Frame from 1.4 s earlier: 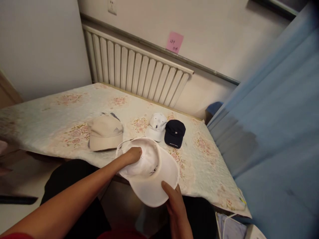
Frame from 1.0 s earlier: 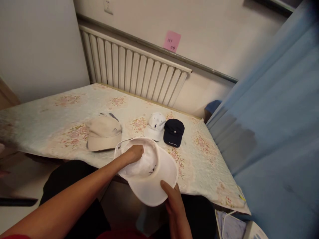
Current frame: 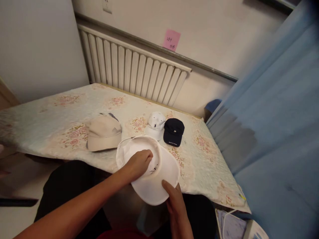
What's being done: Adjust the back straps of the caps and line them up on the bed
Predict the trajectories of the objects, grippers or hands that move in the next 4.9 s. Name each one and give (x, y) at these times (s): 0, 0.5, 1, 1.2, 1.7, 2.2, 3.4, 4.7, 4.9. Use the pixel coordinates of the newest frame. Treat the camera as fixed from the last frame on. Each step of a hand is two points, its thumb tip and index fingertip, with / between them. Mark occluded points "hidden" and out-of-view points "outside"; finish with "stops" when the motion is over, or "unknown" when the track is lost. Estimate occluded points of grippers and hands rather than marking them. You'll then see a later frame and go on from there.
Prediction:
white CK logo cap: (151, 167) (149, 158) (149, 158) (150, 157) (150, 151) (157, 149) (148, 157) stops
left hand: (150, 157)/(151, 162) (162, 177)/(164, 178) (168, 187)/(171, 183) (166, 188)/(171, 186) (166, 170)/(165, 170) (157, 162)/(157, 161) (135, 164)/(135, 157) stops
right hand: (164, 180)/(166, 167) (164, 177)/(165, 166) (159, 180)/(158, 178) (160, 177)/(160, 169) (160, 177)/(159, 171) (159, 178)/(159, 166) (162, 171)/(160, 165) (162, 175)/(159, 165) (161, 176)/(158, 166)

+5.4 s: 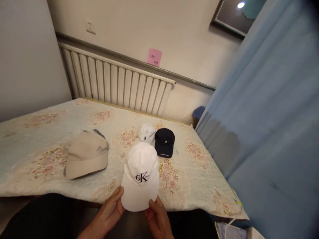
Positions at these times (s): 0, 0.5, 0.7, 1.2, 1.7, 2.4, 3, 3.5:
white CK logo cap: (141, 176) (141, 177) (141, 177) (140, 177) (140, 175) (127, 135) (140, 141) (168, 148)
left hand: (127, 188)/(128, 179) (127, 188)/(128, 179) (127, 187)/(128, 179) (129, 192)/(129, 181) (132, 198)/(129, 184) (117, 152)/(117, 144) (131, 158)/(130, 150) (153, 166)/(154, 163)
right hand: (151, 201)/(150, 185) (151, 201)/(150, 185) (151, 201)/(150, 186) (151, 201)/(150, 185) (150, 200)/(149, 185) (151, 188)/(147, 185) (152, 178)/(151, 174) (171, 170)/(173, 165)

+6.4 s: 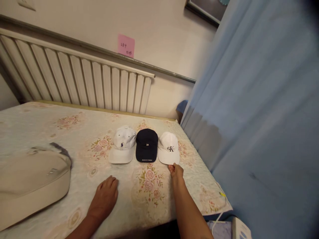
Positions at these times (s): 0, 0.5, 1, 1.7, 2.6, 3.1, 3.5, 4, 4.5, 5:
beige cap: (32, 184) (32, 184) (32, 184) (32, 184) (33, 186) (33, 181) (38, 162) (89, 180) (97, 191) (95, 193)
left hand: (115, 188)/(119, 181) (115, 188)/(119, 182) (114, 189)/(119, 183) (103, 204)/(110, 190) (27, 216)/(37, 213) (29, 206)/(28, 204) (30, 201)/(34, 196) (67, 226)/(82, 216) outside/(87, 234) outside/(86, 238)

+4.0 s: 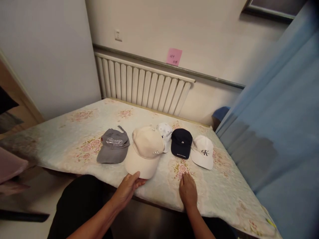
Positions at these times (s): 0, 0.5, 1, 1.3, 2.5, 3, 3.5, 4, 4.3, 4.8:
beige cap: (145, 152) (148, 162) (148, 162) (149, 163) (158, 186) (155, 181) (155, 172) (155, 174) (152, 197) (151, 203)
left hand: (140, 172)/(145, 171) (142, 182)/(147, 183) (142, 184)/(147, 185) (145, 185)/(150, 186) (149, 173)/(159, 178) (155, 172)/(155, 167) (158, 173)/(158, 172) (159, 177)/(161, 172) (159, 178)/(162, 175) (160, 180)/(161, 175)
right hand: (182, 179)/(182, 174) (183, 179)/(183, 174) (182, 181)/(181, 175) (173, 181)/(171, 177) (177, 186)/(167, 181) (170, 188)/(167, 182) (150, 208)/(155, 187) (153, 201)/(155, 180) (156, 194)/(159, 175) (149, 197)/(154, 174)

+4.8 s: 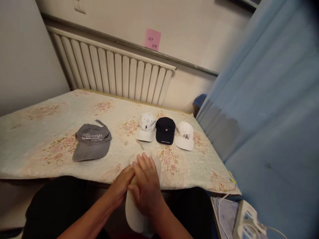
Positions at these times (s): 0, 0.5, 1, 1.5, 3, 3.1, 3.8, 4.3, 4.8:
beige cap: (136, 189) (137, 184) (138, 180) (135, 182) (137, 161) (135, 165) (137, 158) (136, 171) (137, 158)
left hand: (141, 167)/(143, 163) (139, 165)/(143, 162) (140, 171)/(143, 157) (139, 178)/(143, 159) (133, 155)/(139, 149) (132, 155)/(137, 149) (129, 153)/(142, 152) (135, 157)/(143, 149) (131, 153)/(140, 150)
right hand: (131, 184)/(134, 163) (149, 169)/(150, 154) (147, 166)/(148, 152) (131, 176)/(132, 158) (130, 174)/(132, 156) (134, 171)/(135, 154) (128, 179)/(128, 163) (141, 166)/(142, 151) (131, 178)/(131, 160)

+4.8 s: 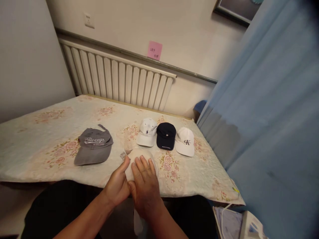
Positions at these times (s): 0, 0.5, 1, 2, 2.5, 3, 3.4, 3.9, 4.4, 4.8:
beige cap: (138, 163) (134, 170) (134, 172) (134, 174) (134, 176) (136, 171) (140, 170) (135, 170) (141, 164) (148, 148)
left hand: (132, 158)/(141, 154) (132, 161)/(141, 156) (133, 161)/(141, 155) (134, 162)/(142, 156) (135, 159)/(145, 154) (137, 146)/(143, 141) (139, 151)/(145, 145) (139, 151)/(146, 149) (146, 141)/(153, 139) (149, 146)/(153, 139)
right hand: (131, 182)/(132, 165) (132, 182)/(133, 164) (132, 182)/(134, 165) (130, 181)/(136, 161) (136, 173)/(141, 156) (133, 163)/(137, 146) (142, 160)/(142, 147) (135, 169)/(137, 153) (142, 157)/(149, 142) (143, 157)/(152, 142)

